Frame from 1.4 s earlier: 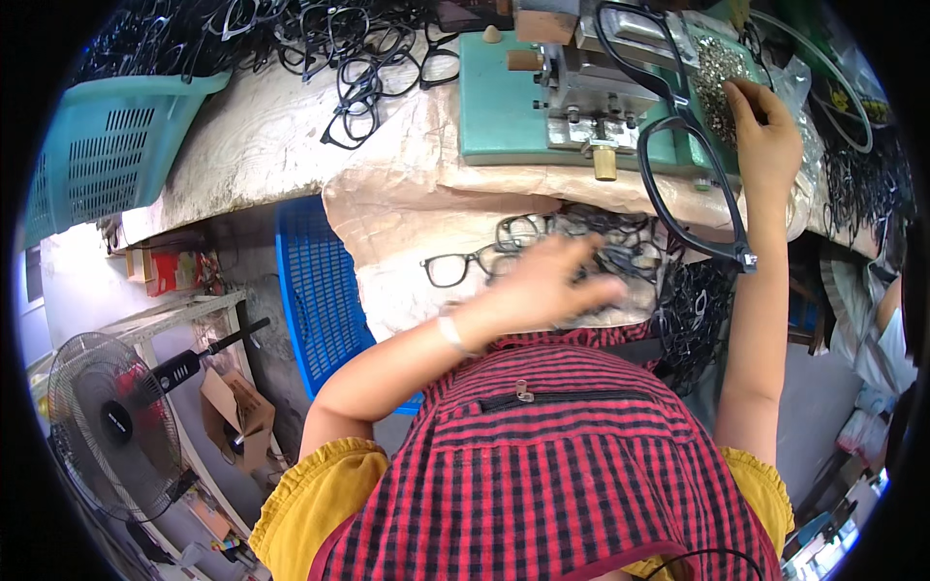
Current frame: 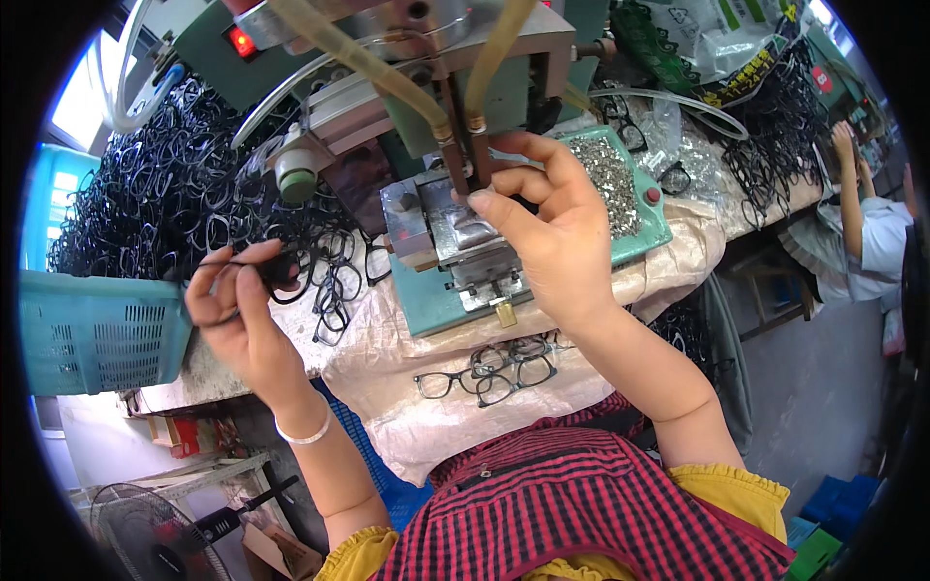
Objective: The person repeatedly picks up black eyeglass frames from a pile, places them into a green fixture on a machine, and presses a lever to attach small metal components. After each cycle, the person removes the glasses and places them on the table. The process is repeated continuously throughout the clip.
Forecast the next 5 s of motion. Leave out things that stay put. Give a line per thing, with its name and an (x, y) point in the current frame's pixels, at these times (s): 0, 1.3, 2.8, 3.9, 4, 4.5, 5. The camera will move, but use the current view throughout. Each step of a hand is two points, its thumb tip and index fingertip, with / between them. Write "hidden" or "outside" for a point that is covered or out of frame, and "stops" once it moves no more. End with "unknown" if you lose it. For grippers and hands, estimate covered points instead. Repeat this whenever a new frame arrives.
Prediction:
black eyeglass frame: (259, 279) (508, 357) stops
black eyeglass frame: (331, 312) (331, 312) (331, 312) (300, 306) (396, 348) (504, 301) (468, 374)
left hand: (242, 270)/(230, 252) (433, 361)/(420, 340) (487, 429)/(489, 413) (297, 294)/(292, 283) (393, 341)/(406, 330) (499, 323)/(521, 297) (296, 287)/(288, 284)
right hand: (479, 202)/(499, 149) (620, 185)/(623, 173) (490, 205)/(505, 148) (631, 220)/(638, 205) (615, 228)/(626, 216) (567, 195)/(564, 184) (596, 172)/(594, 162)

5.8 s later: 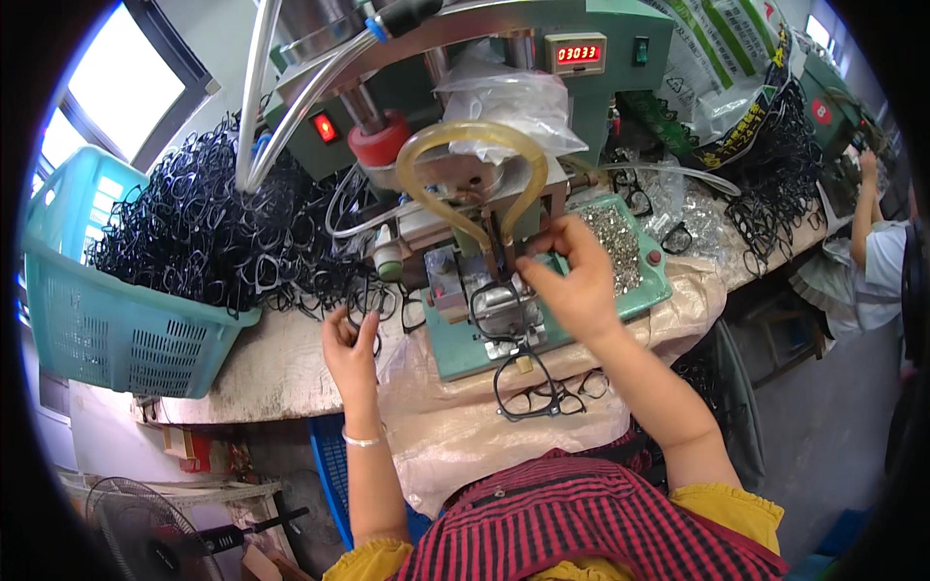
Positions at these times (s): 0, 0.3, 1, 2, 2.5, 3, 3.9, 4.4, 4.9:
black eyeglass frame: (371, 312) (345, 319) (515, 350) (520, 350) (520, 350) (520, 350) hidden hidden hidden
black eyeglass frame: hidden hidden (371, 324) (368, 335) (367, 338) (382, 323) (518, 350) stops
left hand: (367, 315)/(348, 308) (340, 322)/(340, 313) (522, 361)/(528, 345) (382, 328)/(379, 317) (363, 330)/(361, 331) (388, 329)/(393, 309) (339, 298)/(337, 290) (332, 304)/(328, 300) (333, 313)/(331, 310)
right hand: (524, 262)/(535, 228) (517, 274)/(530, 231) (592, 249)/(597, 240) (651, 288)/(654, 278) (524, 266)/(528, 242) (517, 295)/(521, 242) (609, 250)/(611, 243) (655, 284)/(653, 274) (522, 267)/(529, 231)

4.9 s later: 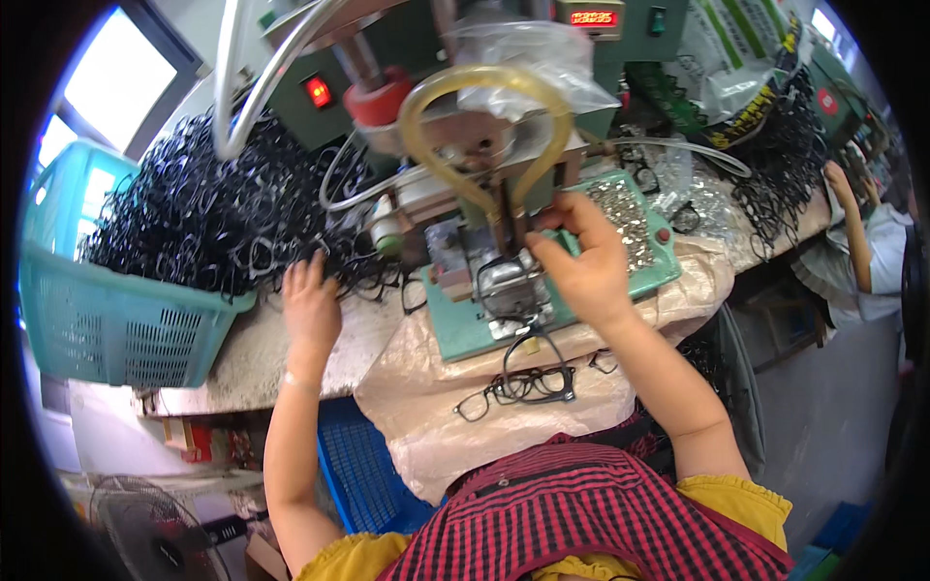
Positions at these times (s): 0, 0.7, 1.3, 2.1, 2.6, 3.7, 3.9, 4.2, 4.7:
black eyeglass frame: hidden (293, 292) (523, 321) (534, 324) (534, 324) hidden hidden hidden hidden
black eyeglass frame: hidden hidden hidden (424, 378) (390, 360) (533, 324) stops
black eyeglass frame: hidden (358, 345) (358, 345) (358, 345) (358, 345) (358, 345) (358, 345) (358, 345) (359, 306)
left hand: (332, 291)/(330, 288) (261, 276)/(269, 240) (511, 303)/(531, 304) (380, 322)/(401, 329) (400, 350)/(409, 345) (530, 343)/(542, 325) (532, 341)/(542, 320) (504, 353)/(510, 338) (361, 288)/(358, 297)
right hand: (532, 242)/(540, 204) (640, 277)/(647, 257) (606, 231)/(611, 226) (613, 217)/(611, 207) (589, 252)/(582, 239) (624, 234)/(629, 226) (628, 226)/(631, 221) (604, 219)/(603, 211) (585, 214)/(584, 205)

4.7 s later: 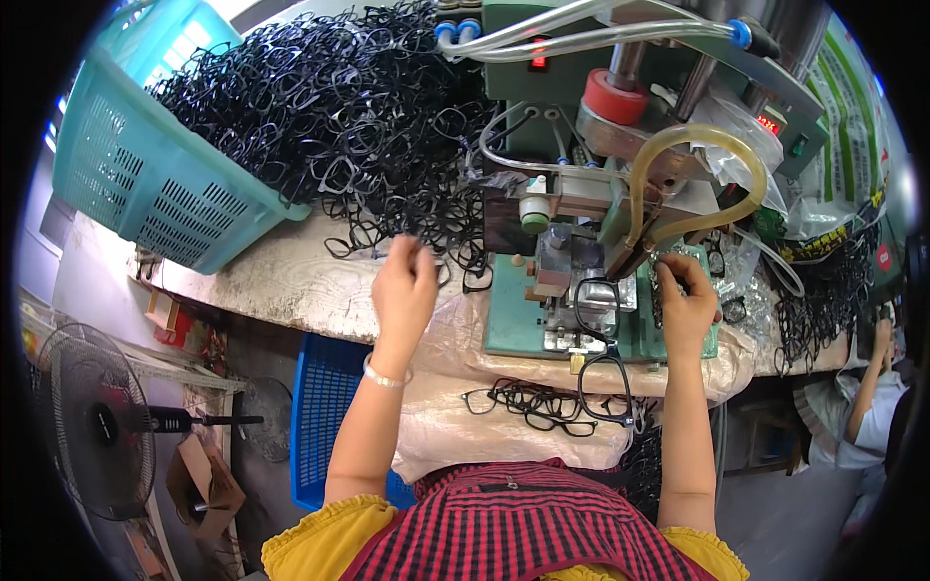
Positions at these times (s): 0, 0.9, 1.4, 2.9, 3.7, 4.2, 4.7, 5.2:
black eyeglass frame: (421, 266) (421, 254) (497, 292) (601, 353) (601, 353) hidden hidden hidden
black eyeglass frame: hidden hidden hidden hidden (423, 248) (523, 187) (610, 362) (613, 348)
left hand: (430, 250)/(422, 257) (421, 241)/(425, 235) (544, 286)/(556, 275) (384, 187)/(379, 191) (415, 254)/(422, 241) (525, 209)/(525, 184) (591, 368)/(615, 358) (600, 363)/(618, 352)
right hand: (662, 269)/(664, 261) (624, 275)/(642, 250) (628, 309)/(641, 258) (681, 304)/(685, 295) (623, 279)/(643, 250) (617, 275)/(645, 243) (679, 342)/(696, 318) (694, 290)/(697, 286)

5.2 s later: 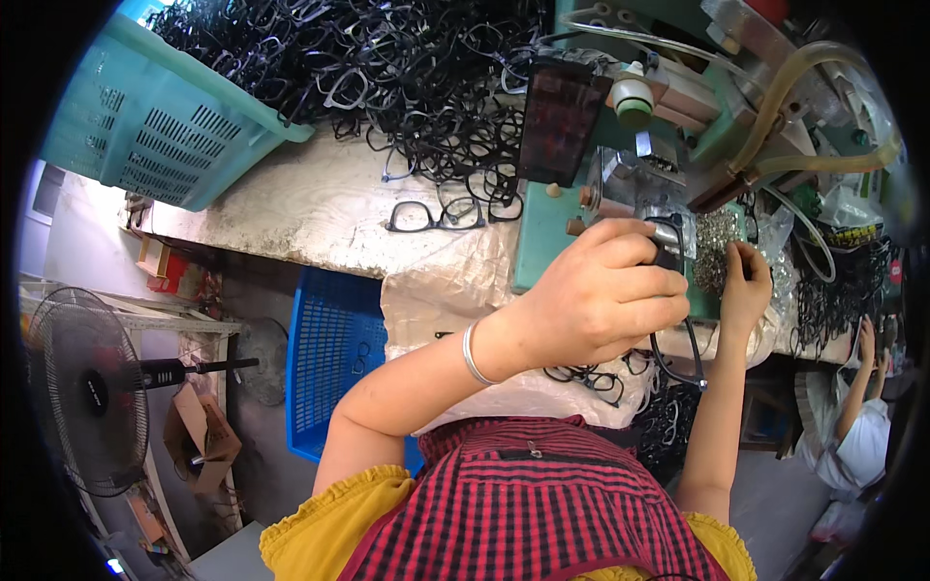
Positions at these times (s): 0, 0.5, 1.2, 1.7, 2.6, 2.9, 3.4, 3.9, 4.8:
black eyeglass frame: (436, 215) (436, 215) (389, 230) (460, 233) (648, 303) (651, 306) (640, 304) (640, 304) hidden
black eyeglass frame: hidden hidden hidden hidden hidden hidden hidden (381, 172) (600, 107)
left hand: (655, 317)/(680, 308) (440, 190)/(419, 192) (393, 213)/(394, 214) (458, 211)/(474, 228) (677, 278)/(681, 301) (678, 281)/(688, 309) (430, 194)/(428, 191) (358, 157)/(374, 157) (630, 53)/(644, 112)
right hand: (730, 250)/(732, 247) (724, 256)/(727, 250) (732, 282)/(734, 274) (687, 218)/(717, 185) (722, 250)/(727, 249) (733, 243)/(734, 236) (719, 246)/(721, 233) (731, 287)/(735, 276) (690, 223)/(705, 183)

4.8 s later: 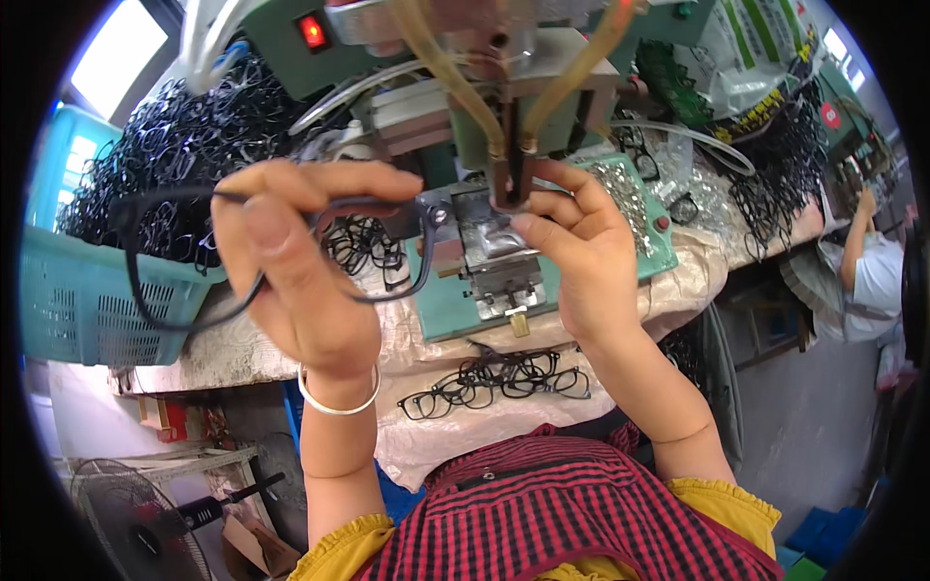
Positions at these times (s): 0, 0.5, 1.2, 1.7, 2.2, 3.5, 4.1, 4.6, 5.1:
black eyeglass frame: (276, 247) (529, 307) stops
black eyeglass frame: hidden hidden hidden hidden (302, 281) (534, 305) (524, 308) stops
black eyeglass frame: hidden hidden hidden hidden (352, 285) (352, 285) (352, 285) (367, 291) (311, 290)
left hand: (248, 218)/(326, 210) (528, 265)/(550, 303) (358, 269)/(345, 249) (313, 274)/(302, 257) (301, 259)/(301, 261) (544, 277)/(561, 298) (418, 447)/(448, 401) (354, 293)/(356, 268) (304, 292)/(309, 276)
right hand: (520, 222)/(529, 171) (617, 208)/(625, 202) (622, 210)/(618, 203) (626, 223)/(625, 212) (539, 211)/(552, 173) (624, 204)/(625, 202) (589, 208)/(590, 198) (656, 256)/(658, 247) (532, 223)/(548, 188)

